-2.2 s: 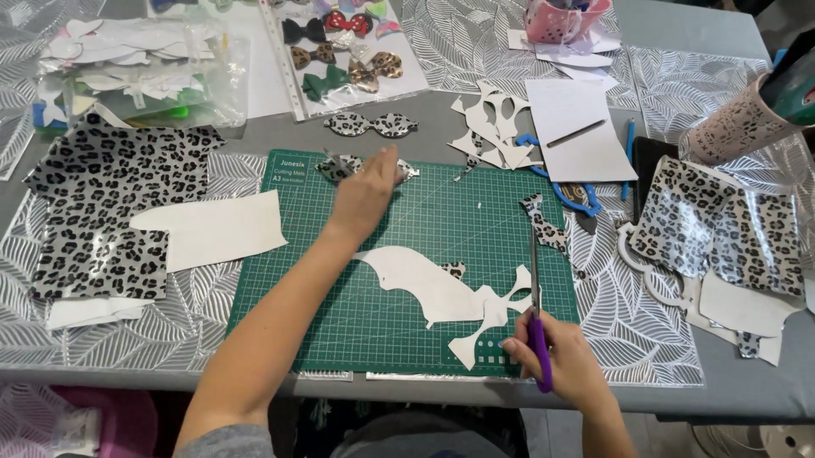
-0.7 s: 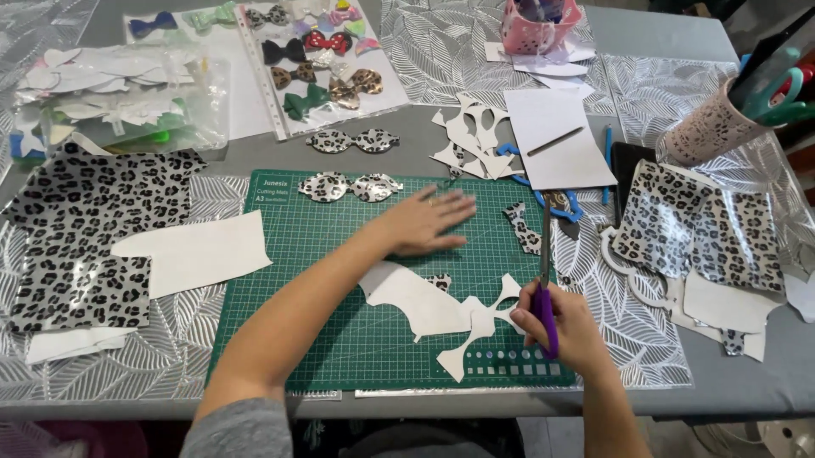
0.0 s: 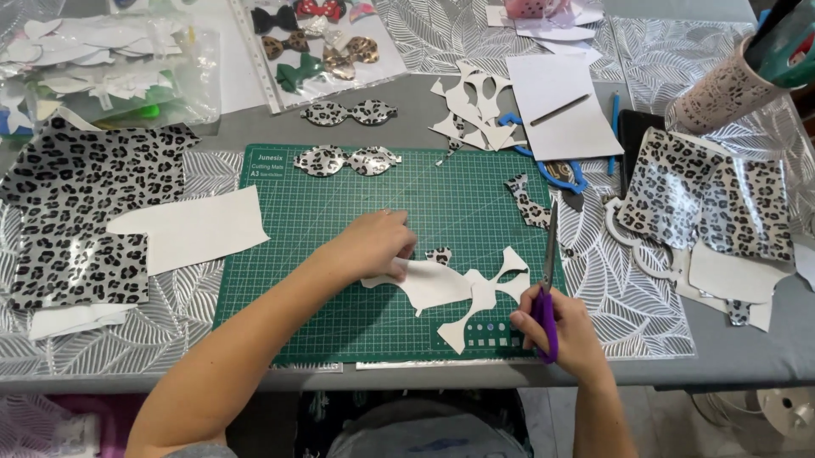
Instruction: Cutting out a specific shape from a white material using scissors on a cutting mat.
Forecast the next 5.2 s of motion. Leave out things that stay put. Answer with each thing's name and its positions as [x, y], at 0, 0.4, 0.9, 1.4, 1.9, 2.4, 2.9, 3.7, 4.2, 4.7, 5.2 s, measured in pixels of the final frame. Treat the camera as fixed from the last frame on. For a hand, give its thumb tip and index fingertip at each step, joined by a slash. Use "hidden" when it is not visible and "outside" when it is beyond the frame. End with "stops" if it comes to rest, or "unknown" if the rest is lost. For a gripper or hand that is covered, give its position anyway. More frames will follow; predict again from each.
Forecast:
purple-handled scissors: [546, 290] [533, 290] [529, 260] [538, 260] [467, 327] [470, 322] [473, 320] [477, 333] stops
white-backed faux leather piece: [423, 282] [423, 262] [441, 266] [422, 275] [418, 269] [415, 272] [421, 271] [430, 264] stops
left hand: [402, 282]/[398, 262] [437, 249]/[432, 246] [446, 259]/[442, 244] [454, 275]/[445, 261] [443, 270]/[443, 250] [447, 274]/[445, 255] [457, 281]/[450, 256] [452, 286]/[455, 293] [454, 286]/[453, 297] [457, 281]/[461, 291] [463, 288]/[459, 295]
right hand: [511, 315]/[521, 319] [496, 312]/[508, 315] [479, 280]/[499, 285] [486, 289]/[505, 291] [442, 367]/[449, 356] [444, 354]/[458, 351] [448, 347]/[462, 354] [465, 379]/[480, 374] [462, 375]/[484, 368] [460, 374]/[484, 370] [459, 370]/[460, 363]

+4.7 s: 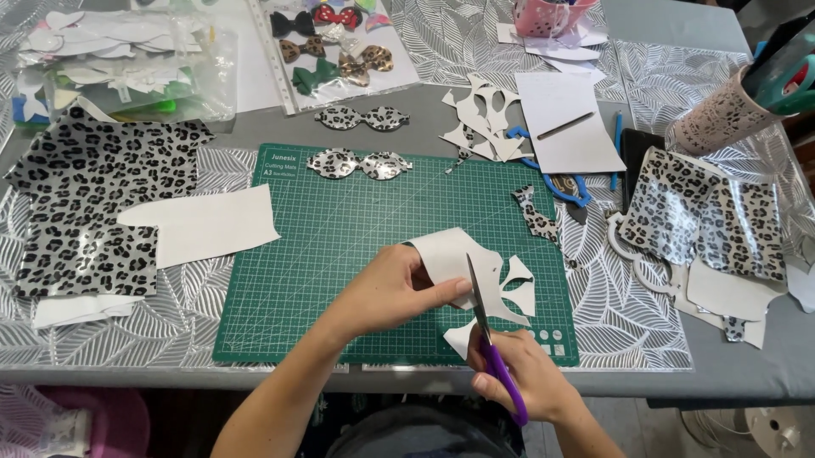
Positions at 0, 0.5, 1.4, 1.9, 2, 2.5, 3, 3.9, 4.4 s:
white-backed faux leather piece: [456, 263] [453, 269] [450, 270] [447, 272] [447, 272] [430, 253] [431, 251] [448, 254] [456, 262]
left hand: [469, 285]/[471, 295] [474, 292]/[468, 300] [468, 286]/[469, 287] [470, 293]/[465, 307] [469, 293]/[461, 311] [461, 293]/[438, 274] [459, 295]/[436, 256] [460, 294]/[432, 221] [463, 302]/[443, 227]
right hand: [468, 377]/[489, 375] [469, 372]/[466, 367] [465, 366]/[466, 374] [470, 367]/[473, 373] stops

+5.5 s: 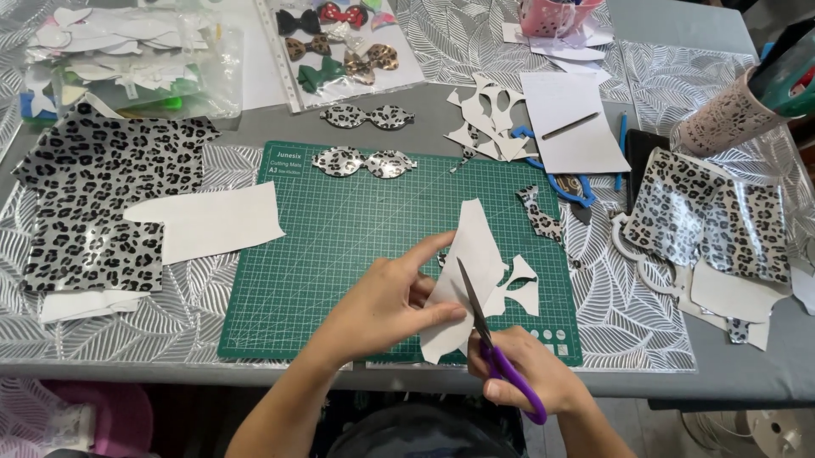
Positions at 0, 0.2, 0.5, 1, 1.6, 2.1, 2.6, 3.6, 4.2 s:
white-backed faux leather piece: [463, 280] [464, 281] [465, 282] [472, 278] [471, 291] [469, 289] [485, 300] [480, 310] [470, 310]
left hand: [463, 318]/[460, 233] [465, 319]/[462, 238] [465, 318]/[467, 239] [469, 295]/[463, 239] [472, 307]/[454, 246] [471, 284]/[461, 268] [480, 297]/[476, 312] [481, 290]/[466, 321] [473, 283]/[450, 314]
right hand: [484, 387]/[492, 379] [483, 388]/[494, 382] [481, 389]/[494, 383] [469, 378]/[479, 384] [463, 375]/[461, 369] [461, 373]/[472, 387] [466, 371]/[468, 363] [464, 367]/[470, 369] [458, 372]/[462, 377]

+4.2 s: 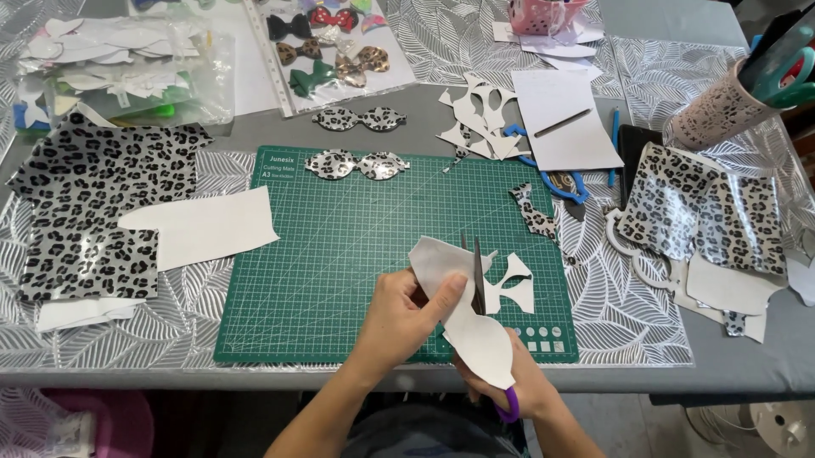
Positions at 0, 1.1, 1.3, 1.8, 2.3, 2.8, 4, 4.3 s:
white-backed faux leather piece: [461, 309] [455, 319] [453, 319] [443, 289] [448, 294] [448, 298] [462, 305] [463, 305]
left hand: [464, 282]/[442, 313] [468, 289]/[440, 319] [468, 289]/[438, 319] [460, 283]/[456, 305] [466, 291]/[446, 320] [466, 292]/[428, 322] [470, 286]/[471, 292] [471, 285]/[472, 290]
right hand: [452, 371]/[457, 375] [458, 365]/[456, 361] [459, 363]/[467, 363] [459, 368]/[478, 374] [463, 369]/[480, 368] [465, 372]/[483, 367] [452, 360]/[466, 365] [446, 355]/[462, 372]

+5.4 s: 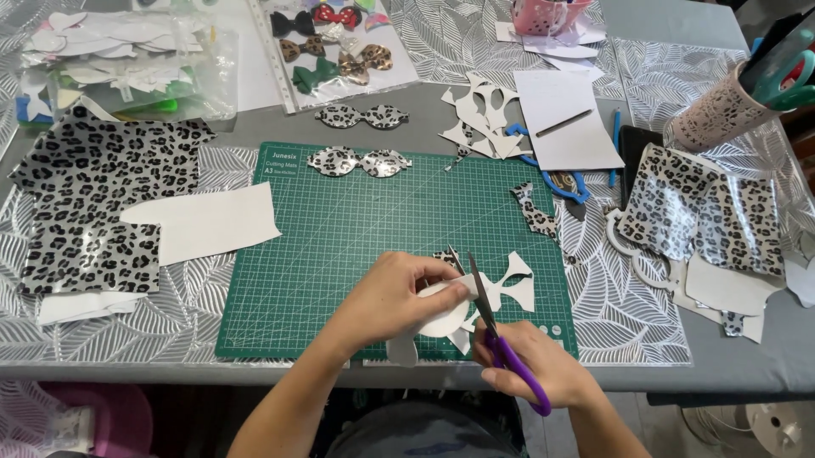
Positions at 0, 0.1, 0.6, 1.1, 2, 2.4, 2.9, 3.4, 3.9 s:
white-backed faux leather piece: [438, 312] [438, 312] [440, 309] [461, 255] [467, 247] [468, 249] [471, 253] [467, 254] [464, 256]
left hand: [473, 288]/[471, 305] [471, 289]/[470, 305] [444, 266]/[456, 301] [476, 272]/[478, 263] [474, 274]/[479, 270] [475, 276]/[478, 274] [480, 275]/[481, 257] [474, 272]/[476, 265] [471, 275]/[473, 273]
right hand: [478, 373]/[494, 367] [477, 371]/[498, 366] [483, 363]/[501, 367] [462, 343]/[479, 355] [467, 356]/[486, 353] [467, 357]/[490, 356] [469, 355]/[494, 361] [467, 359]/[478, 356] [462, 355]/[475, 353]

